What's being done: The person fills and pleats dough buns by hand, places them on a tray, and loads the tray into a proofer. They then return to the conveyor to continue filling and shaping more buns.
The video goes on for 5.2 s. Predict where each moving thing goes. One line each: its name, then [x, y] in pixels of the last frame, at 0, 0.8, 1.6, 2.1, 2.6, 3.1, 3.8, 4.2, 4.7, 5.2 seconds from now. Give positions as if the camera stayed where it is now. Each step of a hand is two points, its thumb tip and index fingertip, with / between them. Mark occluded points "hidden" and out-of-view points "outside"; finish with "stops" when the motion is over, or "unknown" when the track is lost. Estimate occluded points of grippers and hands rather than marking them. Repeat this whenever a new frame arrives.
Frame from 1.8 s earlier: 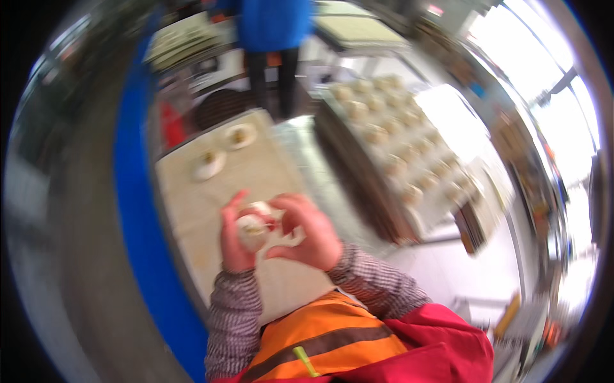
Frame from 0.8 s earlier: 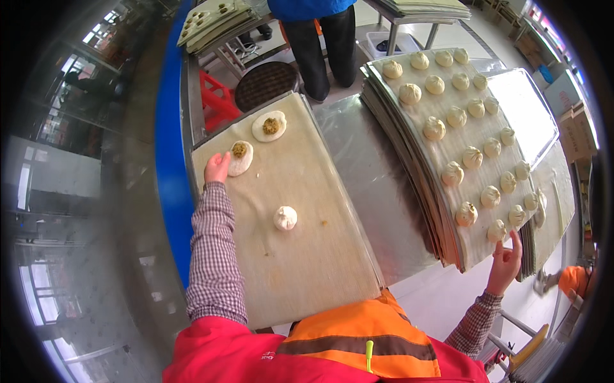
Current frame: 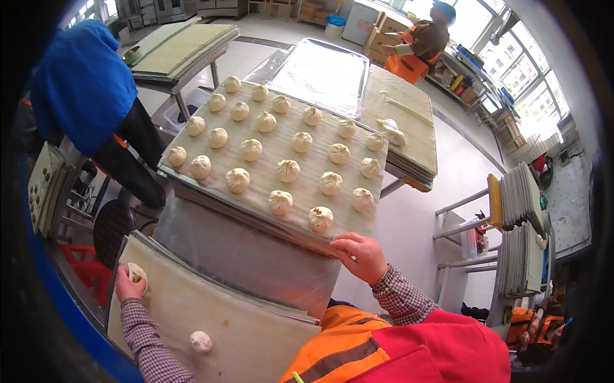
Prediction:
filled white dough bun: [136, 278] [222, 373] [245, 380] [246, 377] [254, 378] [252, 373] [248, 374] [250, 369] [232, 379] outside
left hand: [139, 279]/[127, 271] [218, 366]/[212, 352] [245, 378]/[236, 363] [246, 374]/[236, 361] [253, 372]/[246, 362] [252, 370]/[243, 358] [241, 370]/[236, 359] [246, 368]/[239, 357] outside/[227, 365] outside/[233, 367]
right hand: [340, 251]/[335, 246] [216, 359]/[213, 353] [246, 369]/[238, 364] [248, 365]/[243, 360] [255, 369]/[249, 366] [255, 367]/[249, 363] [252, 367]/[247, 363] [252, 370]/[246, 364] [240, 374]/[236, 368] [244, 374]/[234, 370]

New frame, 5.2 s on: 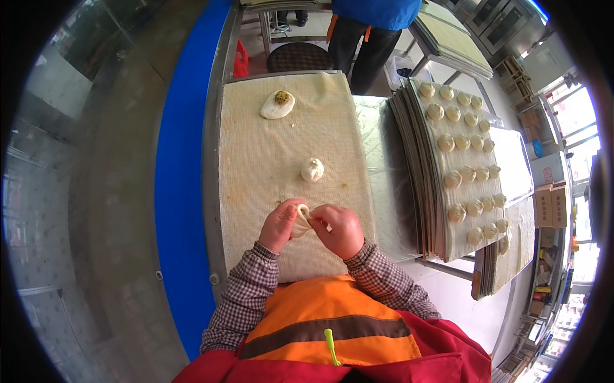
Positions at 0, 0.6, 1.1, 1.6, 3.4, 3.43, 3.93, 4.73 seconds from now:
filled white dough bun: [300, 220] [298, 228] [301, 228] [303, 232] [328, 225] [328, 225] [413, 259] [430, 245]
wire tray of buns: [463, 161] [463, 161] [463, 161] [463, 161] [463, 161] [463, 161] [463, 161] [467, 174]
left hand: [288, 203]/[306, 210] [282, 200]/[311, 218] [301, 219]/[310, 211] [296, 202]/[308, 216] [318, 188]/[339, 214] [319, 190]/[340, 215] [403, 222]/[412, 227] [408, 221]/[401, 215]
right hand: [312, 222]/[313, 211] [310, 228]/[310, 220] [315, 230]/[315, 220] [316, 232]/[316, 223] [336, 232]/[339, 224] [336, 234]/[340, 225] [403, 268]/[425, 248] [496, 230]/[495, 231]

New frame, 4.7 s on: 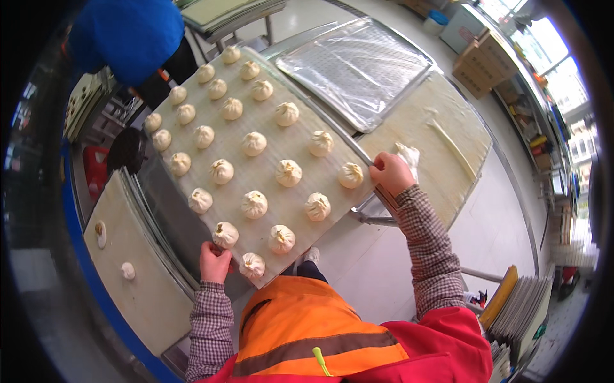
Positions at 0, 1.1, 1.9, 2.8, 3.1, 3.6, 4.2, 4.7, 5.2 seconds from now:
pleated white bun: [281, 238] [261, 268] [454, 256] [484, 130] [455, 79] [391, 8] outside outside outside
filled white dough bun: [252, 265] [221, 290] [401, 256] [453, 126] [427, 84] [367, 16] outside outside outside
wire tray of buns: [251, 153] [237, 151] [464, 172] [486, 88] [441, 40] outside outside outside outside
left hand: [227, 250]/[218, 248] [197, 256]/[195, 249] [382, 216]/[387, 207] [449, 98]/[450, 101] [410, 63]/[414, 65] [350, 2]/[354, 5] outside outside outside
right hand: [374, 168]/[378, 167] [357, 155]/[352, 162] [494, 224]/[489, 225] [513, 140]/[512, 139] [483, 81]/[481, 81] [427, 14]/[425, 14] outside outside outside

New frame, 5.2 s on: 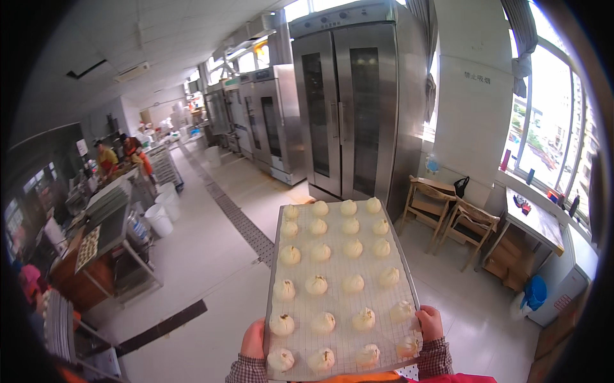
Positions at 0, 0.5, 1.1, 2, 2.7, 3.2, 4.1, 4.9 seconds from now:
pleated white bun: [321, 360] [310, 247] [310, 199] [309, 162] [311, 157] [309, 172] [332, 149] [391, 123]
filled white dough bun: [281, 360] [288, 236] [304, 187] [316, 153] [320, 150] [320, 169] [328, 151] [378, 123]
wire tray of buns: [338, 278] [348, 200] [355, 175] [344, 160] [339, 161] [339, 172] [356, 137] [392, 113]
steel proofer door with window: [366, 117] [366, 117] [366, 117] [379, 114] [394, 106] [385, 132] stops
left hand: [266, 322]/[280, 320] [290, 210]/[296, 207] [315, 172]/[322, 170] [334, 144]/[341, 149] [336, 148]/[349, 147] [337, 163]/[341, 168] [334, 130]/[343, 130] [369, 107]/[373, 108]
right hand: [418, 316]/[413, 318] [392, 256]/[389, 255] [354, 221]/[356, 223] [303, 188]/[306, 189] [292, 181]/[296, 183] [285, 184]/[291, 187] [358, 158]/[361, 158] [425, 123]/[427, 125]

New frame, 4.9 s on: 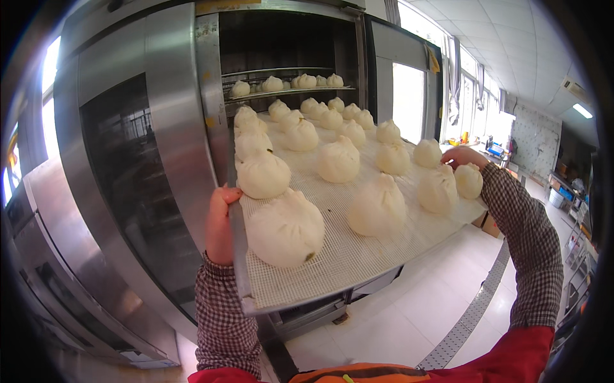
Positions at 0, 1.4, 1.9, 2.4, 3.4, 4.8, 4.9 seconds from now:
filled white dough bun: [285, 230] [248, 118] hidden hidden hidden hidden hidden
wire tray of buns: [336, 168] [282, 115] [299, 110] hidden hidden hidden hidden
steel proofer door with window: [405, 110] [405, 110] [405, 110] [407, 160] hidden hidden hidden
left hand: [232, 189]/[249, 180] [210, 115]/[226, 109] [306, 184]/[313, 187] [412, 222]/[412, 220] [483, 218]/[481, 217] [555, 234]/[554, 236] [557, 234]/[557, 234]
right hand: [443, 163]/[439, 164] [361, 111]/[348, 107] [330, 101]/[318, 98] [443, 222]/[437, 223] [496, 291]/[492, 294] [563, 265]/[562, 267] [569, 253]/[568, 255]

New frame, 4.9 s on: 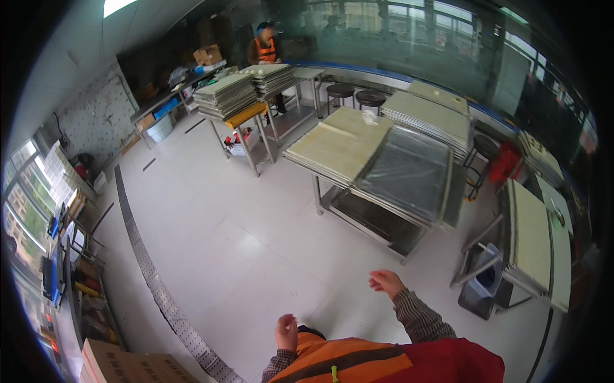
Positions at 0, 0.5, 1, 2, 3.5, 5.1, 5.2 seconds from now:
pleated white bun: hidden hidden hidden [408, 64] [438, 75] [456, 104] [459, 109]
left hand: [292, 323]/[291, 318] [244, 180]/[248, 180] [231, 177]/[231, 180] [307, 117]/[305, 118] [441, 89]/[440, 90] [449, 89]/[450, 95] [449, 90]/[450, 95]
right hand: [374, 276]/[372, 279] [367, 194]/[365, 194] [335, 143]/[334, 144] [367, 100]/[369, 101] [434, 83]/[439, 83] [453, 98]/[457, 99] [457, 102]/[461, 104]

